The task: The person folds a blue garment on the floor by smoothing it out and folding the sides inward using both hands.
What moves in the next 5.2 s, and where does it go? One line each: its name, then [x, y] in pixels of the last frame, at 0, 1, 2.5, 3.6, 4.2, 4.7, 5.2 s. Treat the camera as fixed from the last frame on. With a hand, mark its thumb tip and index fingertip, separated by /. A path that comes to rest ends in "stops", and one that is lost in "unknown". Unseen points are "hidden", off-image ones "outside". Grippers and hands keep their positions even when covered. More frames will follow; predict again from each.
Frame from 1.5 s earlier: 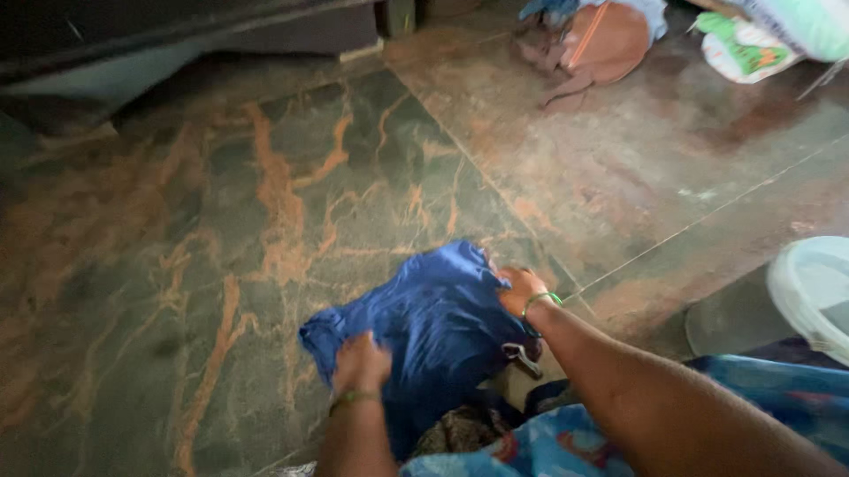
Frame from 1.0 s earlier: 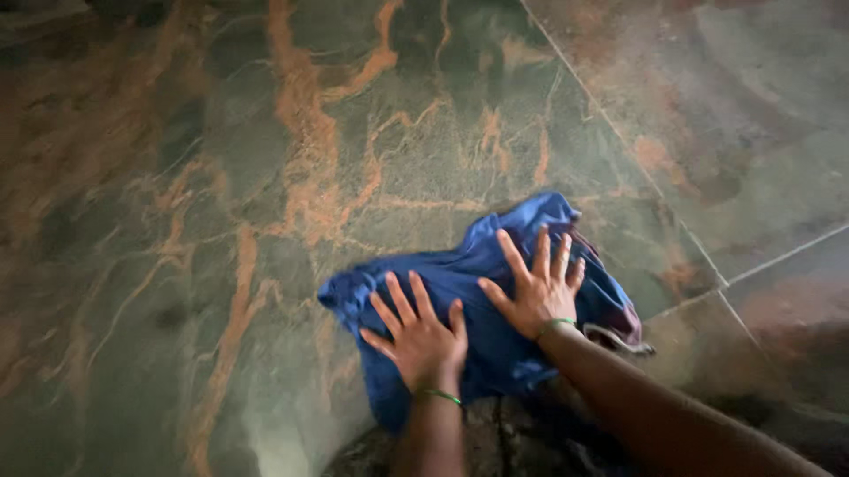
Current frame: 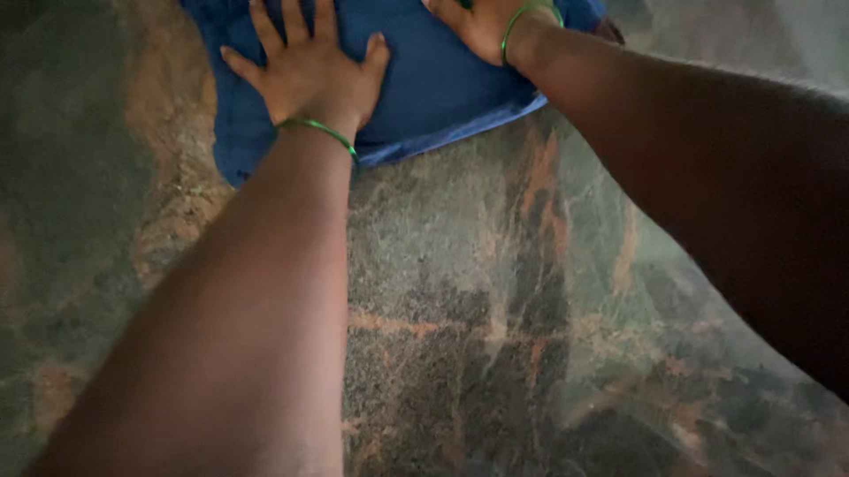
blue cloth garment: [411, 73] [533, 412] [587, 306] outside [565, 66] [444, 18] outside
left hand: [377, 41]/outside outside/[468, 406] [559, 307]/[521, 240] outside [555, 51]/outside [441, 22]/outside outside
right hand: outside [575, 424]/[612, 332] [581, 235]/[637, 160] outside outside outside outside

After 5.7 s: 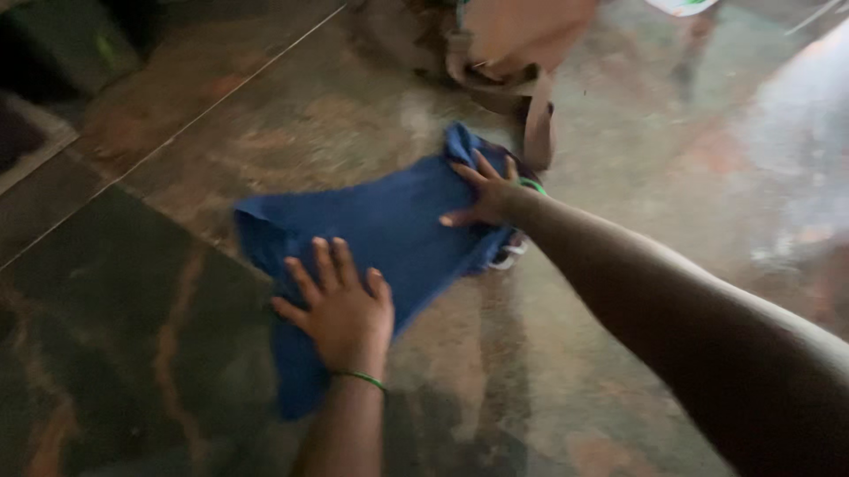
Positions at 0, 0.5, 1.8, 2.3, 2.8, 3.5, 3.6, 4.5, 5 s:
blue cloth garment: [385, 245] [531, 349] outside [285, 401] [250, 446] outside outside outside outside
left hand: [369, 272]/[333, 242] [518, 386]/[490, 334] outside [259, 455]/[201, 436] outside/[157, 468] outside outside outside outside
right hand: [444, 229]/[454, 163] [604, 400]/[605, 308] outside/[270, 462] [303, 346]/[290, 292] [244, 444]/[238, 372] outside outside outside [255, 439]/[283, 381]

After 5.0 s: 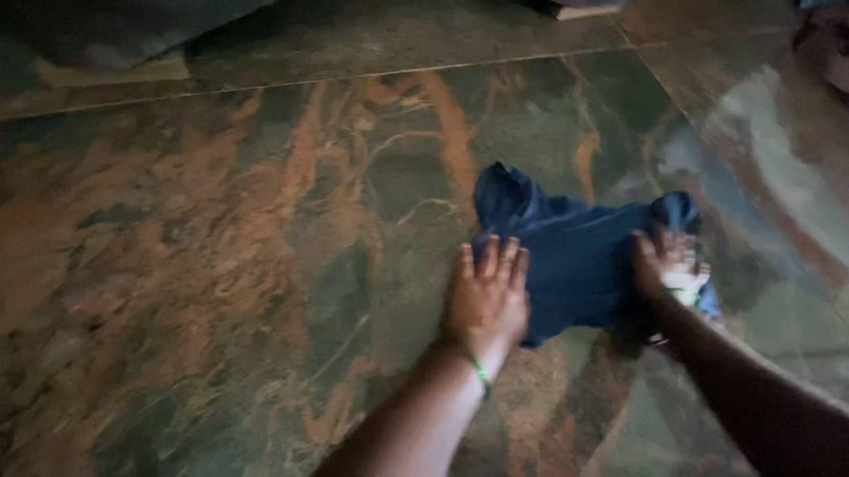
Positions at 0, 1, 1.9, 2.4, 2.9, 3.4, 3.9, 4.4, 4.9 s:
blue cloth garment: [584, 262] [161, 215] [601, 161] [326, 272] outside [103, 294] [35, 240] outside outside
left hand: [523, 291]/[517, 246] [136, 270]/[69, 255] [630, 216]/[604, 173] [286, 344]/[244, 297] outside [51, 290]/[10, 282] outside outside outside
right hand: [637, 238]/[660, 220] [200, 182]/[200, 142] [609, 171]/[633, 123] [367, 309]/[370, 215] outside [153, 323]/[105, 248] [58, 252]/[80, 188] outside outside

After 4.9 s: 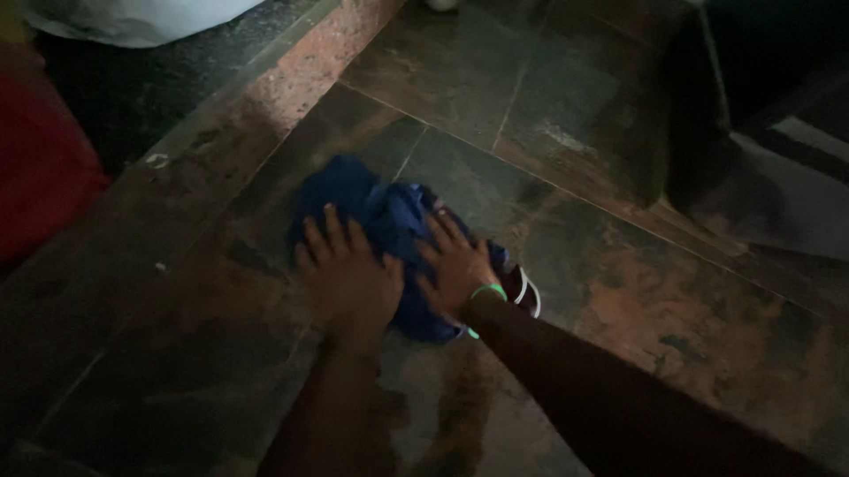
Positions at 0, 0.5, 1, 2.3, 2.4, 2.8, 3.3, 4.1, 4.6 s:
blue cloth garment: [398, 249] [384, 206] [251, 319] [489, 170] [512, 179] [538, 243] [517, 303] [579, 377] outside
left hand: [384, 254]/[344, 216] [366, 208]/[329, 169] [199, 366]/[119, 328] [495, 207]/[454, 167] [520, 216]/[481, 174] [524, 276]/[498, 221] [479, 316]/[471, 262] [531, 419]/[522, 356] outside
right hand: [416, 281]/[417, 239] [402, 234]/[409, 194] [294, 320]/[308, 255] [521, 171]/[540, 124] [547, 184]/[572, 142] [579, 272]/[625, 225] [536, 378]/[595, 314] [636, 442]/[659, 351] outside

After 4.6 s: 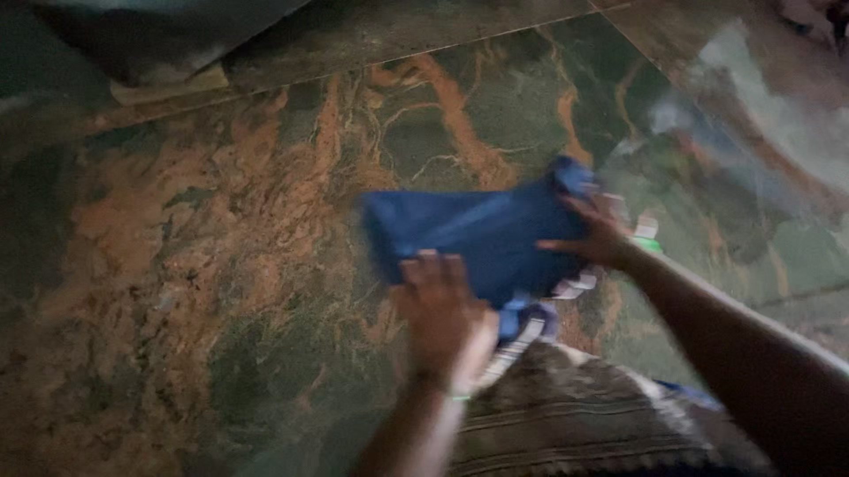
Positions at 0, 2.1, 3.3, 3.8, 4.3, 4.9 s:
blue cloth garment: [491, 245] [67, 331] [607, 269] [273, 281] [541, 155] [670, 203]
left hand: [477, 302]/[445, 265] [39, 380]/outside [579, 284]/[552, 246] [220, 300]/[161, 281] [560, 187]/[507, 157] [635, 234]/[604, 204]
right hand: [545, 256]/[559, 198] [131, 371]/[134, 329] [639, 240]/[659, 224] [329, 282]/[322, 233] [586, 163]/[579, 119] [665, 224]/[661, 156]

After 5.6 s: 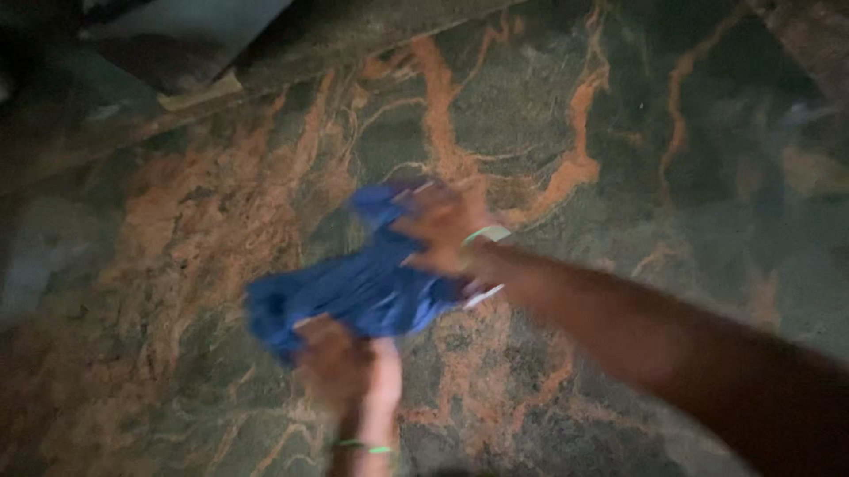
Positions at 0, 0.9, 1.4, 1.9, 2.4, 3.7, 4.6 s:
blue cloth garment: [365, 285] [353, 436] outside outside outside outside outside
left hand: [368, 332]/[328, 313] outside outside outside outside outside outside
right hand: [409, 268]/[394, 222] [438, 461]/[389, 381] outside outside outside outside outside

